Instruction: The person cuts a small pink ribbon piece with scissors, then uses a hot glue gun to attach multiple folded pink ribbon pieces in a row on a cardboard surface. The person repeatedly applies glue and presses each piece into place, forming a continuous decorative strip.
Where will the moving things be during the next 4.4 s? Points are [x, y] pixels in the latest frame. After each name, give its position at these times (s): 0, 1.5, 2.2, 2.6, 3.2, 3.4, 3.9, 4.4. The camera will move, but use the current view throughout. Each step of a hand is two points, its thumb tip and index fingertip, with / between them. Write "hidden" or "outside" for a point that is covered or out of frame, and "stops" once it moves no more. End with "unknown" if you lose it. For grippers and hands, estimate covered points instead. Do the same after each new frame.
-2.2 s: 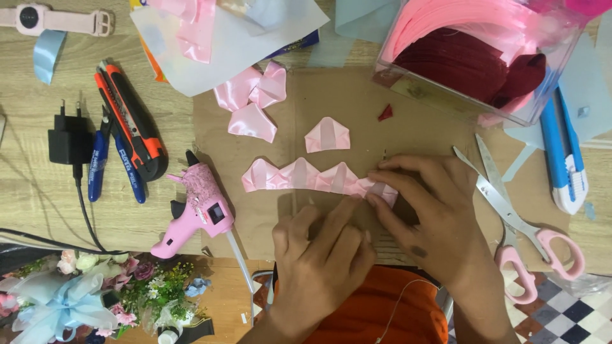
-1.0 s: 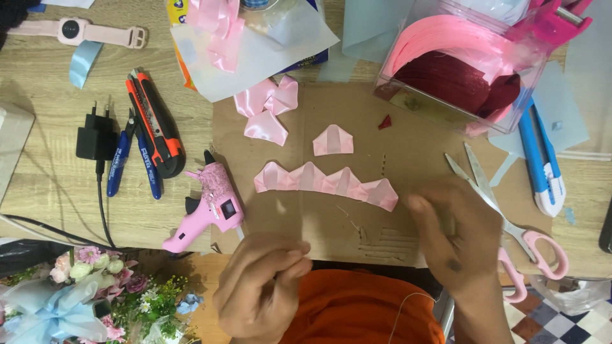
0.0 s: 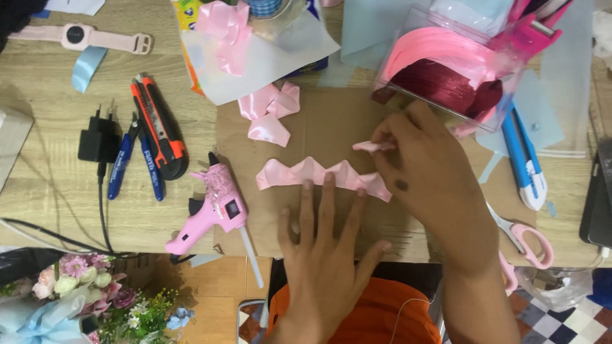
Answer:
pink hot glue gun: [217, 203] [217, 203] [217, 203] [217, 203] [219, 263] [329, 234] [336, 219] [338, 219]
strip of joined pink ribbon petals: [323, 176] [311, 159] [314, 157] [317, 153] [310, 158] [319, 156] [325, 159] [332, 158]
folded pink ribbon petal: [371, 146] [388, 175] [390, 175] [390, 173] [402, 172] stops
left hand: [387, 241]/[362, 190] [385, 212]/[367, 173] [383, 211]/[373, 176] [346, 241]/[349, 205] [253, 234]/[247, 227] [341, 241]/[319, 239] [348, 227]/[324, 232] [352, 227]/[322, 235]
right hand: [399, 165]/[389, 157] [392, 189]/[384, 176] [397, 194]/[385, 181] [399, 194]/[387, 175] [411, 187]/[379, 170] [416, 188]/[383, 175] [414, 194]/[387, 175] [410, 184]/[390, 174]

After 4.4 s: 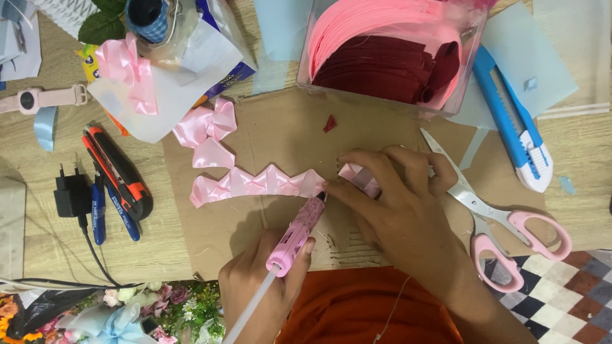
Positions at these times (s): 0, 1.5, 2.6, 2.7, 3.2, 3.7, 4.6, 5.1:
pink hot glue gun: [296, 235] [130, 248] [178, 232] stops
strip of joined pink ribbon petals: [258, 183] [252, 183] [237, 190] [240, 188] [246, 185] stops
folded pink ribbon petal: [359, 177] [359, 177] [359, 177] [359, 177] [359, 177] [359, 177] [335, 189] [332, 183]
left hand: [308, 245]/[280, 254] [141, 252]/[142, 275] [275, 254]/[272, 217] [297, 250]/[292, 209] [308, 232]/[299, 190] [308, 230]/[291, 192] [309, 222]/[298, 187] [309, 222]/[298, 186]
right hand: [360, 191]/[330, 187] [338, 185]/[332, 185] [331, 193]/[329, 196] [332, 194]/[330, 196] [395, 196]/[396, 192] [604, 161]/[587, 181] [331, 189]/[322, 180] [325, 182]/[324, 174]

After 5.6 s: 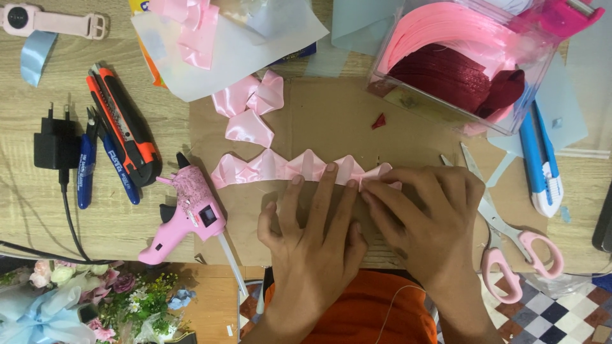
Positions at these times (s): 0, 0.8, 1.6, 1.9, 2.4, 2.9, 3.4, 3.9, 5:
folded pink ribbon petal: [380, 176] [380, 176] [381, 176] [383, 178] [378, 181] [387, 188] stops
folded pink ribbon petal: [249, 129] [249, 129] [249, 129] [249, 129] [249, 129] [250, 129] [337, 177] [455, 230] [408, 208]
left hand: [350, 221]/[354, 181] [351, 222]/[356, 180] [351, 222]/[355, 182] [353, 220]/[352, 182] [290, 286]/[294, 261] [224, 300]/[232, 293] [300, 288]/[292, 263] [442, 272]/[455, 280] [309, 258]/[320, 235]
right hand: [373, 184]/[370, 189] [374, 194]/[370, 191] [375, 198]/[365, 188] [382, 214]/[380, 189] [362, 201]/[356, 197] [254, 140]/[280, 141] [340, 214]/[334, 210] [466, 269]/[447, 241] [419, 209]/[408, 202]

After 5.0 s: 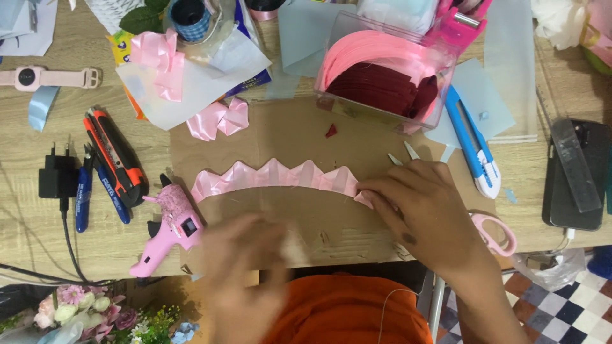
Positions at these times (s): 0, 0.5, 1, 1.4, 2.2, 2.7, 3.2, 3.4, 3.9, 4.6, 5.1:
pink hot glue gun: [173, 223] [173, 215] [163, 263] [302, 217] [310, 215] [310, 216] [231, 261] [142, 244] [166, 229] stops
strip of joined pink ribbon petals: [275, 175] [274, 174] [255, 162] [262, 157] [267, 155] [267, 157] [263, 159] stops
folded pink ribbon petal: [342, 182] [338, 176] [321, 173] [325, 170] stops
folded pink ribbon petal: [365, 199] [380, 193] [380, 193] [380, 193] [380, 193] [380, 193] [380, 193] [376, 197] [358, 195] [354, 186] [355, 187]
left hand: [275, 247]/[281, 224] [178, 243]/[142, 201] [219, 294]/[202, 254] [313, 225]/[300, 228] [324, 220]/[298, 226] [325, 221]/[293, 233] [211, 260]/[211, 264] [137, 219]/[108, 213] [171, 249]/[112, 235] [318, 206]/[328, 181] [316, 208]/[327, 181]
right hand: [368, 197]/[360, 192] [294, 227]/[286, 203] [295, 227]/[292, 199] [361, 196]/[347, 174] [358, 187]/[349, 176] [357, 188]/[351, 179] [357, 188]/[352, 182] [369, 196]/[367, 182] [348, 195]/[351, 189] [344, 183]/[347, 174] [344, 183]/[345, 174]

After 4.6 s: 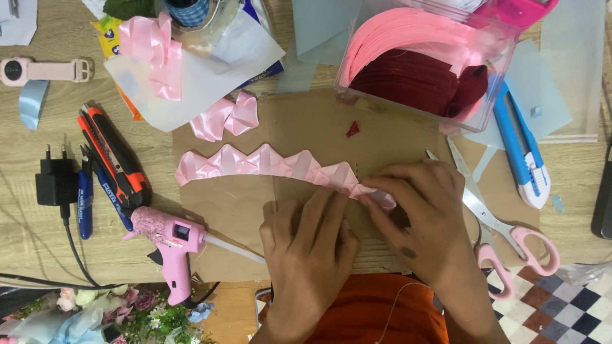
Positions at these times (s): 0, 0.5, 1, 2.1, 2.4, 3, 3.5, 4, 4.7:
strip of joined pink ribbon petals: [268, 162] [270, 164] [275, 164] [279, 165] [281, 164] [289, 151] [286, 127] [286, 127] [254, 150]
folded pink ribbon petal: [339, 177] [341, 177] [341, 177] [341, 176] [341, 175] [339, 179] [346, 192] [354, 210] [312, 168]
folded pink ribbon petal: [374, 196] [375, 198] [371, 192] [372, 191] [372, 190] hidden hidden [386, 216] [357, 174]
folded pink ribbon petal: [243, 114] [243, 114] [243, 114] [243, 114] [243, 114] [243, 114] [231, 116] [294, 151] [389, 202]
left hand: [334, 221]/[345, 195] [332, 223]/[344, 193] [334, 224]/[344, 191] [333, 223]/[344, 191] [334, 220]/[340, 194] [324, 245]/[323, 243] [91, 338]/[71, 326] [302, 290]/[298, 281] [359, 249]/[332, 206]
right hand: [364, 194]/[367, 185] [363, 195]/[364, 186] [365, 195]/[368, 196] [369, 201]/[357, 195] [365, 206]/[359, 195] [362, 201]/[361, 195] [256, 129]/[240, 129] [403, 223]/[401, 198] [402, 221]/[404, 217]

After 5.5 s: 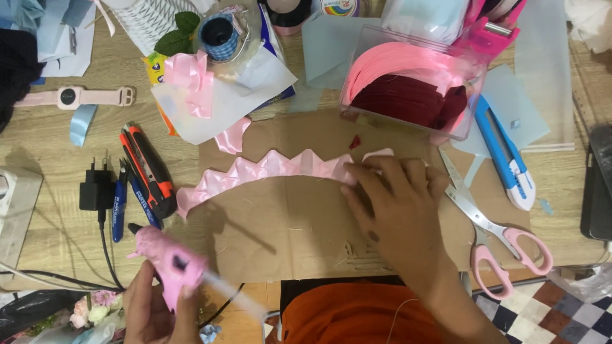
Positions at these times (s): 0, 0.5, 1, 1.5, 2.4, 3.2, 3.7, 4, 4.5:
pink hot glue gun: [170, 265] [269, 251] [330, 216] [334, 211] [341, 210] [328, 239] [212, 241] stops
strip of joined pink ribbon petals: [262, 168] [264, 165] [269, 167] [281, 162] [282, 164] [283, 167] [276, 165] stops
folded pink ribbon petal: [307, 163] [307, 160] [311, 162] [319, 159] [320, 160] [324, 163] [319, 161] stops
folded pink ribbon petal: [341, 168] [343, 166] [347, 168] [356, 165] [358, 166] [362, 169] [356, 166] stops
folded pink ribbon petal: [379, 156] [373, 172] [399, 171] [399, 171] [399, 171] [399, 171] [396, 176] [400, 189] [397, 224]
left hand: [181, 280]/[161, 269] [283, 279]/[274, 245] [336, 234]/[326, 230] [337, 228]/[319, 227] [343, 226]/[323, 228] [318, 247]/[305, 251] [224, 264]/[184, 245] [220, 256]/[180, 245] [389, 235]/[382, 244]
right hand: [347, 187]/[349, 172] [376, 179]/[377, 162] [381, 183]/[360, 164] [389, 183]/[377, 172] [391, 191]/[373, 171] [389, 187]/[378, 176] [404, 181]/[399, 173] [423, 197]/[411, 192] [416, 233]/[423, 193]

